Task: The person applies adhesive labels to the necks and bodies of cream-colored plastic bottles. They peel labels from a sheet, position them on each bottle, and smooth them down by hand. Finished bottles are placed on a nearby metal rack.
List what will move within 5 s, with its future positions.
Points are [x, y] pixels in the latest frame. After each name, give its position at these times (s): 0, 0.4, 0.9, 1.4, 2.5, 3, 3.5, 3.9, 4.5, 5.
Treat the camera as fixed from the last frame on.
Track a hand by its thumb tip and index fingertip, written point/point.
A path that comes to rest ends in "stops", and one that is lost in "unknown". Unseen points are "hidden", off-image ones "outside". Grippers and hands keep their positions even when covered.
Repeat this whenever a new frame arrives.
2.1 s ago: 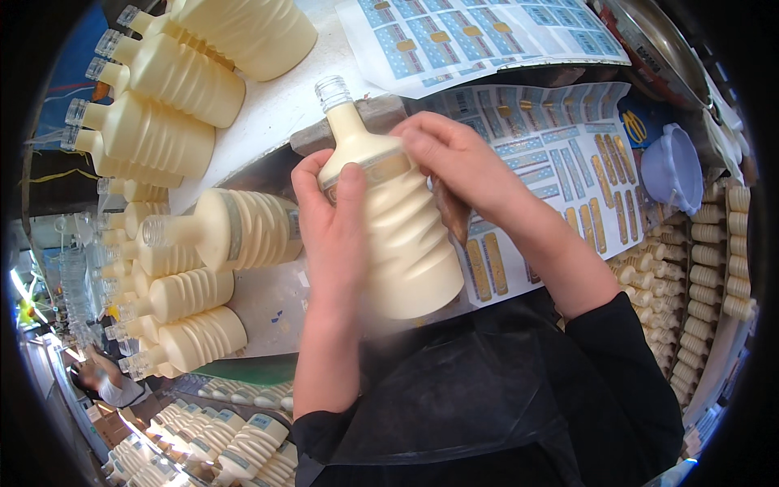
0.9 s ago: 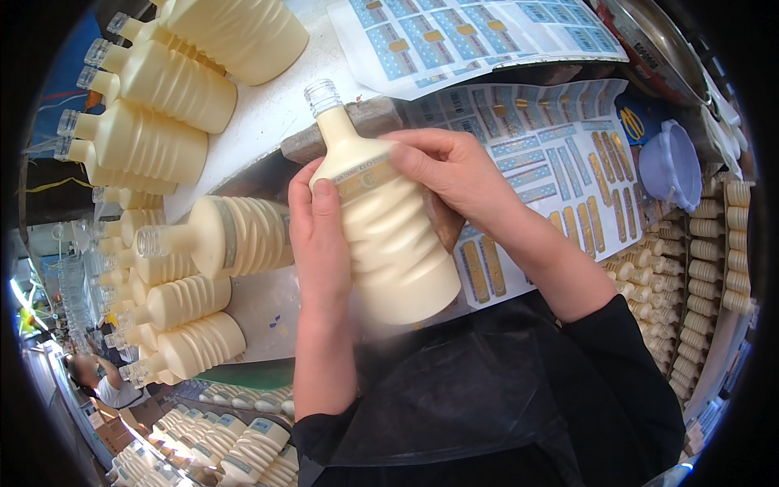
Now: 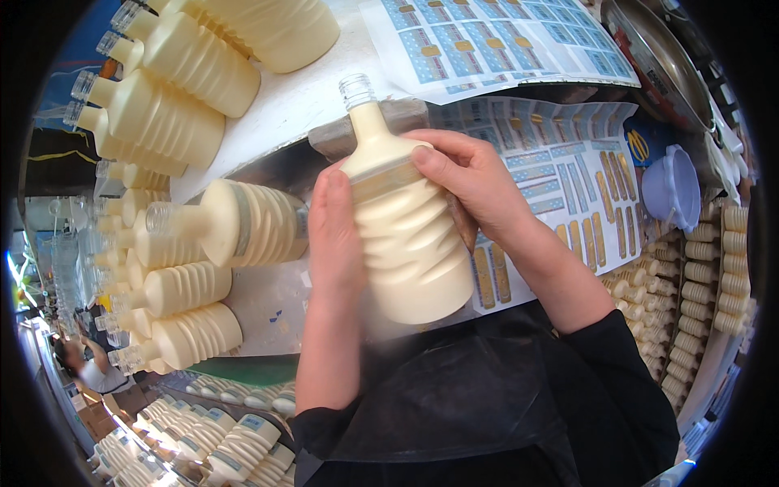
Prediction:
flat brown squeegee: [464, 222] [464, 231] [438, 238] [430, 233] [445, 227] [449, 228] [448, 229] [446, 234] [451, 232] [451, 229]
left hand: [328, 170]/[359, 158] [329, 179]/[368, 152] [356, 175]/[365, 152] [354, 165]/[369, 152] [360, 157]/[370, 147] [347, 167]/[363, 148] [364, 159]/[366, 152] [359, 156]/[368, 156] [360, 170]/[377, 165] [360, 202]/[352, 184]
right hand: [413, 152]/[399, 143] [413, 160]/[411, 140] [379, 179]/[407, 132] [381, 169]/[414, 133] [386, 166]/[415, 138] [390, 168]/[414, 136] [389, 167]/[416, 139] [382, 178]/[420, 142] [388, 168]/[416, 141] [400, 163]/[411, 134]

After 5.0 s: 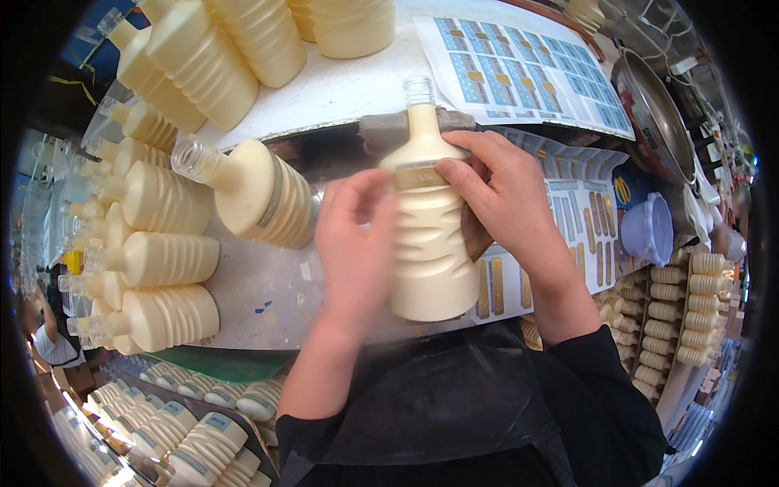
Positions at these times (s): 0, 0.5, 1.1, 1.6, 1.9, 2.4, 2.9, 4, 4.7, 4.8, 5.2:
left hand: [392, 197]/[385, 178] [393, 203]/[388, 176] [394, 203]/[381, 173] [391, 178]/[383, 182] [388, 174]/[382, 183] [387, 175]/[381, 184] [393, 162]/[382, 159] [349, 161]/[391, 149] [386, 160]/[400, 150] [395, 163]/[405, 151] [402, 156]/[402, 157]

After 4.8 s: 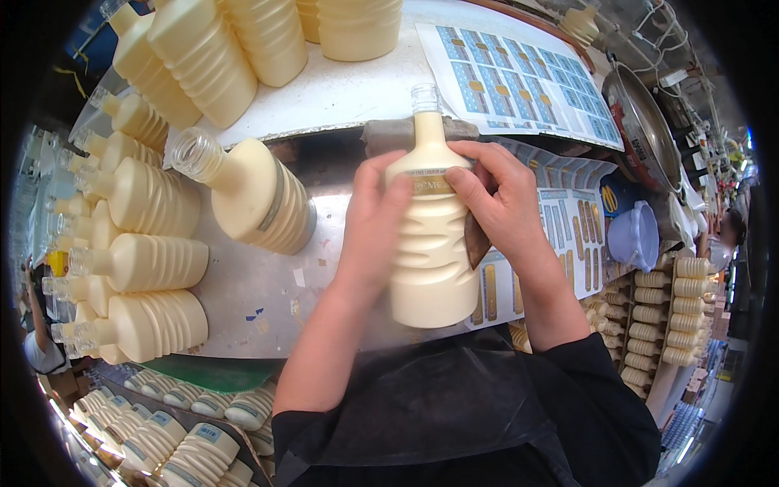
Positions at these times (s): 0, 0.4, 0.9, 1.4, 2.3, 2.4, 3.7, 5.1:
left hand: [398, 169]/[405, 157] [405, 162]/[403, 163] [415, 193]/[404, 162] [441, 205]/[397, 158] [371, 166]/[374, 150] [398, 174]/[385, 151] [423, 172]/[385, 145] [411, 163]/[383, 141]
right hand: [453, 174]/[453, 148] [453, 174]/[455, 147] [447, 186]/[461, 150] [451, 163]/[464, 154] [462, 165]/[434, 156] stops

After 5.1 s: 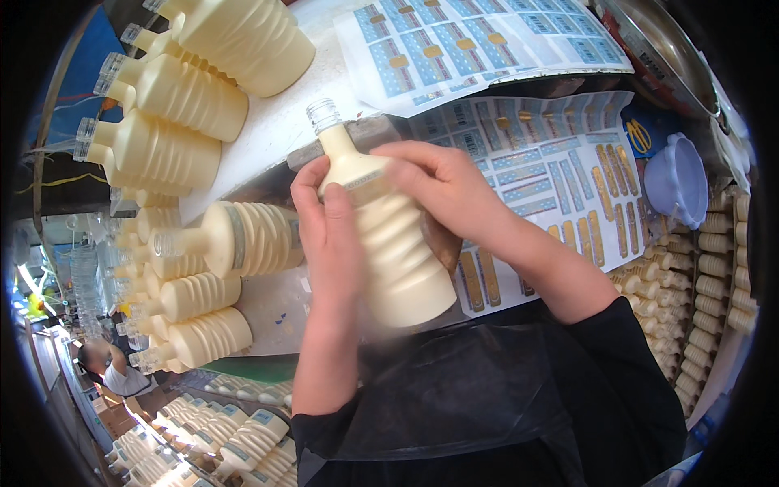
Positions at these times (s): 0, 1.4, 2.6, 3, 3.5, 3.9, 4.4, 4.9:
flat brown squeegee: [444, 245] [378, 200] [439, 240] [447, 237] [443, 229] [438, 153] [354, 217] [341, 226]
left hand: [334, 181]/[320, 161] [324, 195]/[347, 169] [326, 181]/[342, 169] [312, 185]/[341, 168] [317, 185]/[343, 166] [321, 191]/[344, 167] [315, 193]/[342, 167] [308, 197]/[342, 165]
right hand: [388, 170]/[378, 155] [412, 222]/[393, 212] [380, 184]/[400, 151] [378, 185]/[405, 155] [376, 163]/[403, 158] [443, 119]/[430, 124] [384, 260]/[357, 246] [359, 269]/[335, 258]

